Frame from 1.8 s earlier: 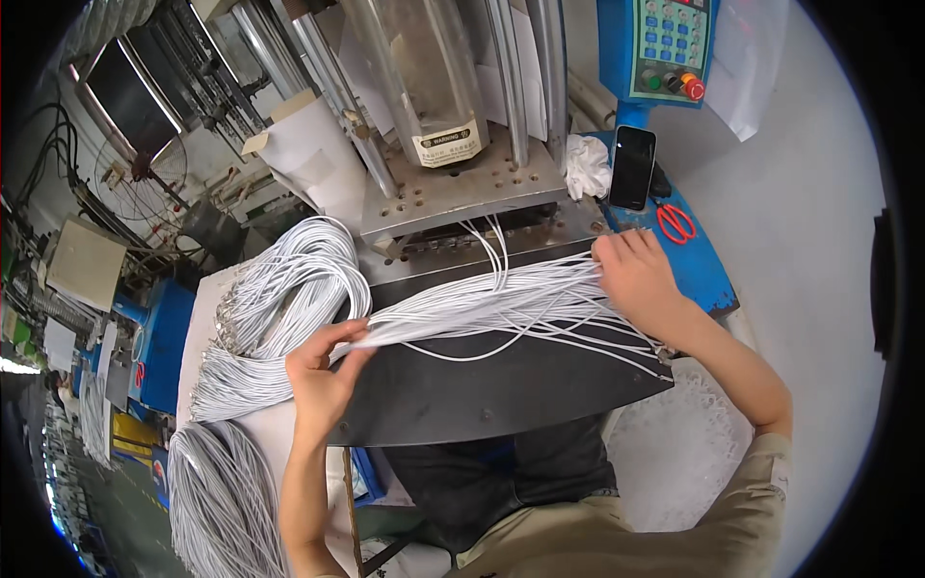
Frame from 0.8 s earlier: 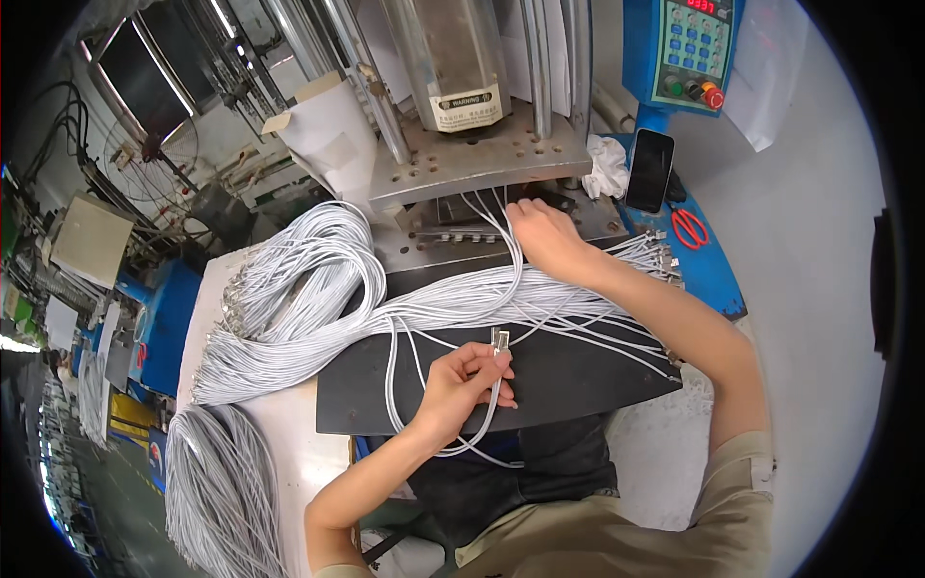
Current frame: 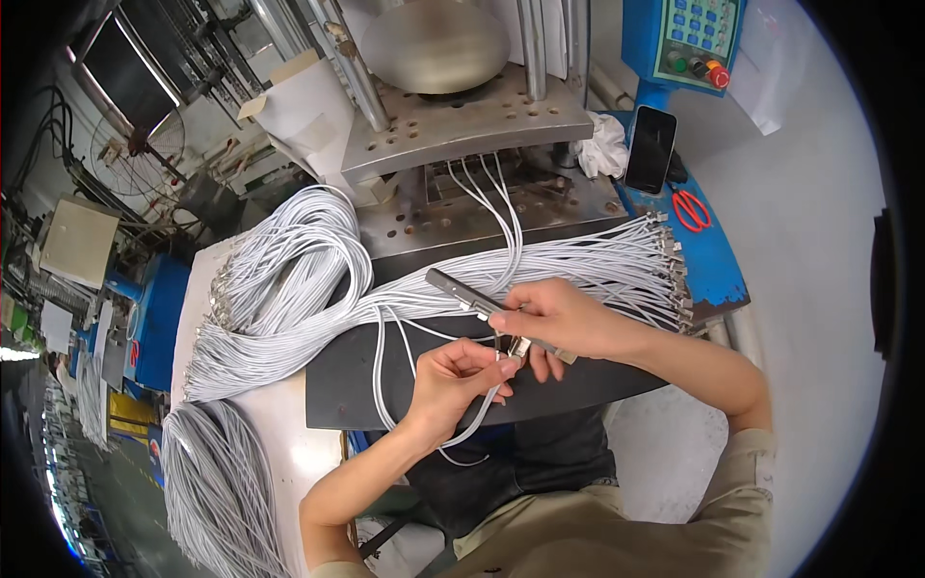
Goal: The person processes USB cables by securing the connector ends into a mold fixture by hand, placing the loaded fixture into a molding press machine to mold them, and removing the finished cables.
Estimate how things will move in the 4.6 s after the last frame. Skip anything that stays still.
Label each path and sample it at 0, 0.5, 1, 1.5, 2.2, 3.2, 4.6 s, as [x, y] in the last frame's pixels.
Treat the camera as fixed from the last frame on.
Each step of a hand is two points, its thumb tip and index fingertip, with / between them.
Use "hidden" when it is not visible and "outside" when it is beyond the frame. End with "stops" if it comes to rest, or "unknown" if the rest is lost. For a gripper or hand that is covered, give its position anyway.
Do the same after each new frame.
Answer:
metal bar mold fixture: [488, 308] [486, 311] [505, 321] [548, 312] [536, 326] [529, 350] [577, 236]
small bunch of white USB cables: [477, 419] [484, 416] [495, 417] [525, 412] [510, 426] [517, 435] [554, 357]
left hand: [505, 364]/[503, 361] [498, 356]/[504, 355] [500, 360]/[508, 361] [477, 474]/[479, 469] [502, 372]/[512, 363] [513, 375]/[512, 380] [524, 214]/[532, 223]
right hand: [496, 319]/[508, 338] [507, 336]/[513, 335] [523, 364]/[533, 333] [551, 342]/[575, 331] [542, 361]/[570, 340] [540, 384]/[568, 357] [518, 118]/[524, 102]

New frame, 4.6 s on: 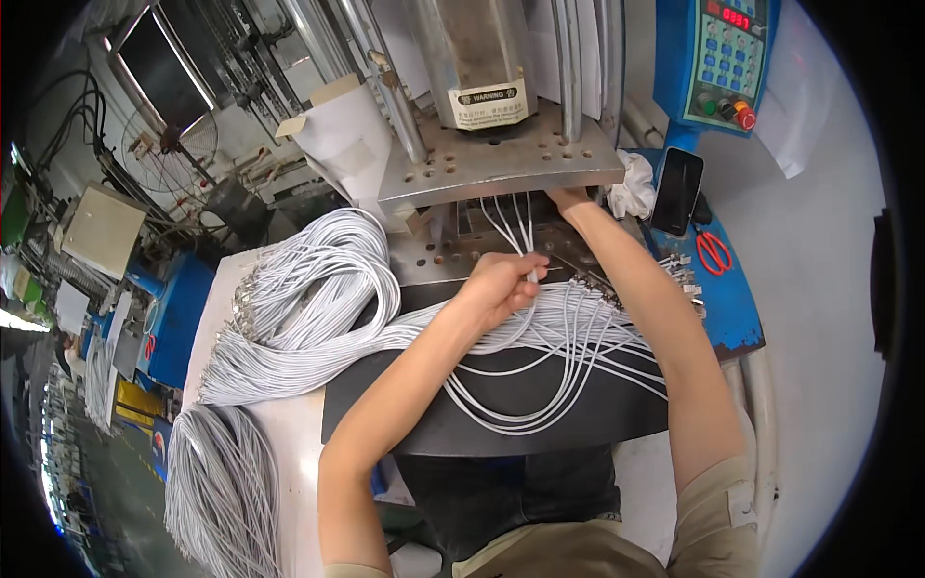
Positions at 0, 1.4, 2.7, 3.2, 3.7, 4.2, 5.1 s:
small bunch of white USB cables: [561, 393] [561, 361] [515, 286] [522, 295] [525, 292] [522, 301] [522, 301]
left hand: [537, 254]/[544, 263] [596, 341]/[579, 333] [526, 245]/[512, 249] [531, 244]/[514, 247] [526, 262]/[488, 196] [547, 342]/[526, 272] [419, 461]/[433, 479]
right hand: [533, 157]/[540, 141] [607, 282]/[622, 278] [525, 174]/[518, 158] [527, 178]/[523, 160] [526, 207]/[514, 187] [543, 284]/[521, 240] [620, 423]/[590, 386]

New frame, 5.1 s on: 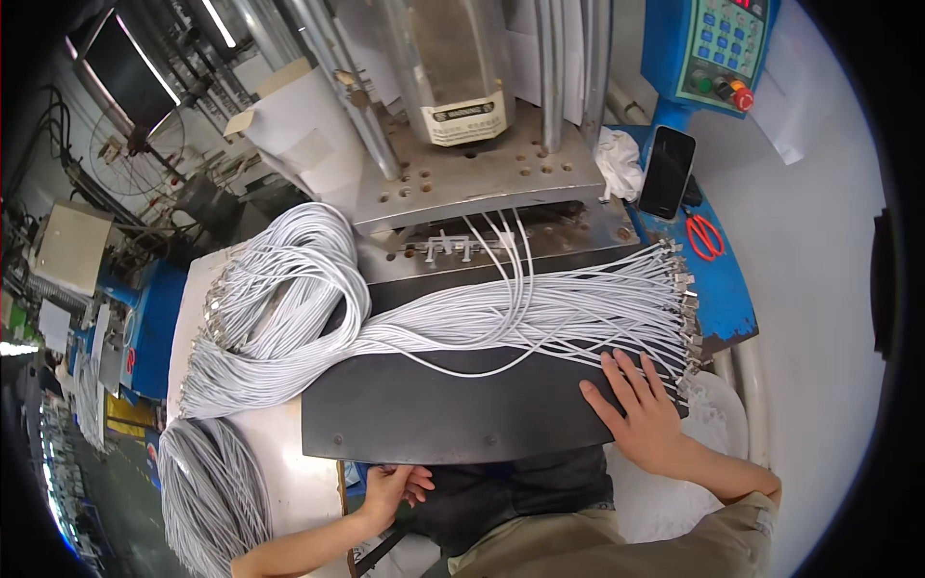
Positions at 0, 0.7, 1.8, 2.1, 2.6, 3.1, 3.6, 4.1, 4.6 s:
metal bar mold fixture: [462, 246] [462, 246] [462, 246] [462, 246] [462, 246] [462, 246] [462, 246] [464, 255] [528, 315]
small bunch of white USB cables: [517, 296] [489, 282] [390, 220] [391, 216] [395, 217] [516, 283] stops
small bunch of white USB cables: hidden hidden hidden [443, 310] [499, 299] [512, 320] [470, 462] [466, 451] [465, 451]
left hand: [411, 457]/[426, 474] [534, 482]/[558, 441] [379, 331]/[375, 316] [379, 334]/[373, 317] [390, 335]/[384, 321] [414, 348]/[398, 331] [508, 395]/[508, 396] [481, 382]/[490, 382] [484, 388]/[491, 384]
right hand: [620, 420]/[589, 385] [511, 270]/[498, 265] [526, 353]/[498, 307] [522, 324]/[522, 304] [650, 314]/[649, 297] [672, 299]/[671, 283] [567, 326]/[538, 299] [528, 264]/[535, 243] [518, 335]/[527, 336]

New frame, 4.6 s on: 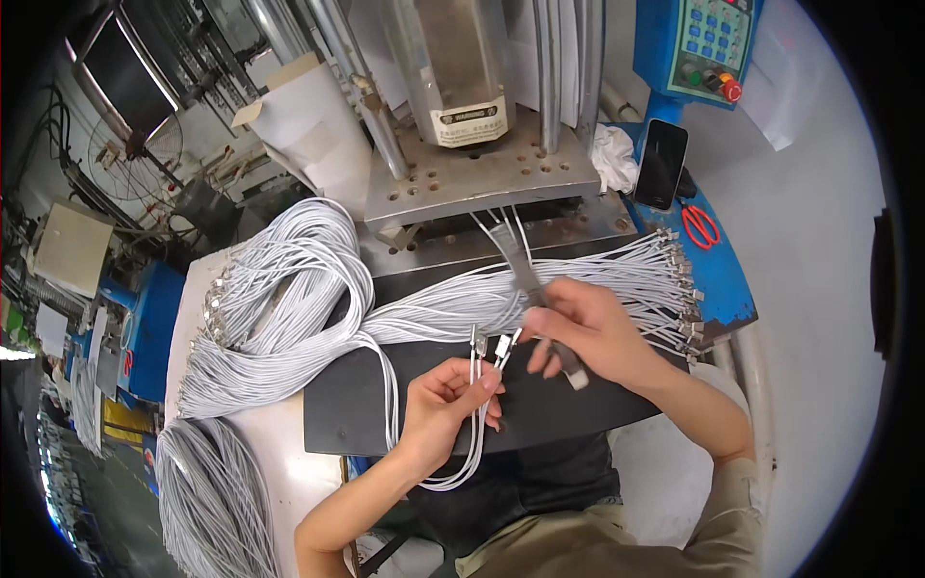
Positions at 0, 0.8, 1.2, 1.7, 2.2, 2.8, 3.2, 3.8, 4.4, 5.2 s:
metal bar mold fixture: [535, 299] [506, 333] [507, 332] [508, 331] [509, 331] [518, 348] [526, 352] [557, 364] [588, 269] [588, 269]
small bunch of white USB cables: [513, 282] [513, 282] [513, 282] [513, 282] [513, 282] [513, 282] [513, 282] [513, 282] [494, 271] [462, 321]
small bunch of white USB cables: [474, 441] [487, 456] [485, 460] [487, 457] [489, 459] [505, 458] [507, 457] [537, 448] [556, 374] [556, 374]
left hand: [492, 376]/[498, 373] [505, 392]/[514, 391] [507, 389]/[517, 393] [492, 375]/[503, 383] [494, 375]/[508, 383] [495, 380]/[512, 386] [497, 377]/[514, 386] [504, 391]/[516, 383] [503, 262]/[516, 264] [463, 331]/[478, 346]
right hand: [526, 320]/[534, 322] [509, 340]/[517, 361] [505, 340]/[515, 357] [514, 374]/[518, 355] [514, 375]/[514, 352] [521, 377]/[518, 365] [522, 375]/[516, 361] [549, 371]/[546, 358] [569, 233]/[573, 224] [456, 196]/[482, 176]

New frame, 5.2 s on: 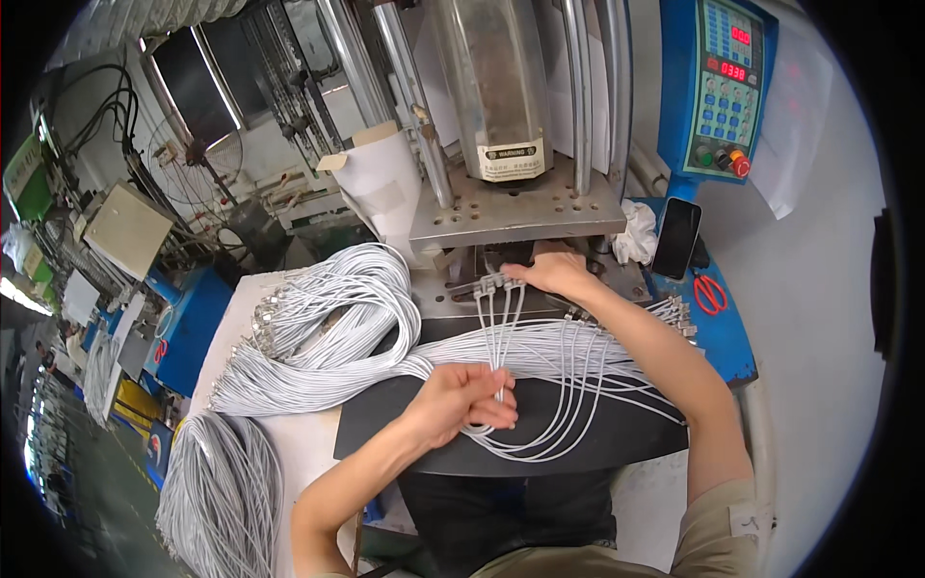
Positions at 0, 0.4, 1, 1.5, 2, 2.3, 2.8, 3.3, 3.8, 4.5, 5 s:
metal bar mold fixture: [582, 316] [582, 316] [582, 316] [582, 316] [596, 313] [571, 257] hidden hidden hidden hidden hidden
small bunch of white USB cables: [497, 361] [409, 364] [413, 337] [366, 291] hidden hidden hidden hidden hidden hidden hidden
small bunch of white USB cables: [568, 412] [568, 412] [568, 412] [568, 412] [586, 387] [556, 314] [544, 331] [547, 330] [548, 333] [548, 333] [519, 323]
left hand: [498, 366]/[509, 382] [401, 393]/[414, 401] [396, 387]/[403, 397] [309, 290]/[328, 311] [616, 385]/[602, 369] [574, 368]/[560, 361] [561, 288]/[543, 279] [560, 318]/[538, 258] [428, 471]/[442, 500] [437, 474]/[452, 502] [585, 529]/[611, 472]
right hand: [505, 254]/[529, 239] [503, 290]/[526, 274] [522, 325]/[501, 326] [680, 401]/[682, 401] [625, 313]/[637, 316] [598, 252]/[598, 259] [567, 229]/[561, 215] [561, 277]/[551, 241] [631, 455]/[598, 429] [632, 468]/[604, 430] [550, 318]/[529, 302]

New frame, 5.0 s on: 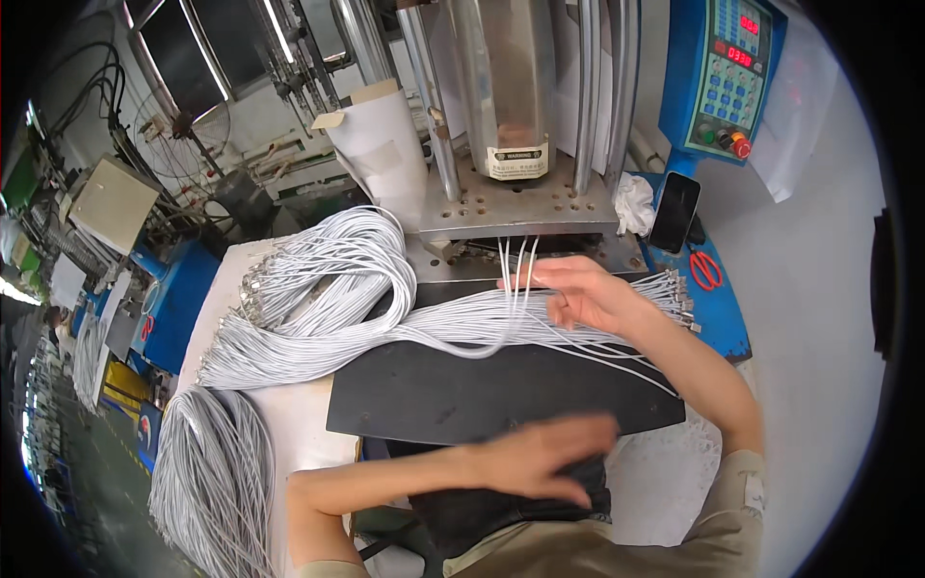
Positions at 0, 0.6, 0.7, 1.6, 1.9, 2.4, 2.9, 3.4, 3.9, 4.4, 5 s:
metal bar mold fixture: [488, 253] [488, 253] [488, 253] [488, 253] [488, 253] [488, 253] [488, 253] [501, 257] [593, 309] [517, 320] [524, 349]
small bunch of white USB cables: [515, 289] [440, 231] [437, 229] [433, 232] [445, 235] [445, 231] [552, 291] stops
small bunch of white USB cables: hidden hidden hidden [533, 283] [529, 298] [538, 291] [588, 382] [501, 436] [487, 434] [490, 440] [498, 441]
large bundle of white USB cables: [462, 319] [482, 321] stops
left hand: [585, 500]/[609, 442] [482, 349]/[451, 307] [480, 341]/[453, 309] [455, 311]/[455, 299] [463, 310]/[463, 299] [456, 316]/[453, 300] [574, 407]/[571, 390] [522, 374]/[524, 370] [514, 376]/[517, 373] [521, 386]/[523, 383] [518, 389]/[524, 387]
right hand: [548, 283]/[524, 268] [658, 334]/[634, 303] [677, 323]/[658, 300] [611, 267]/[603, 261] [582, 300]/[575, 268] [640, 283]/[637, 278] [648, 284]/[635, 268] [543, 268]/[541, 253] [590, 330]/[592, 310] [524, 338]/[534, 356] [526, 346]/[523, 365]

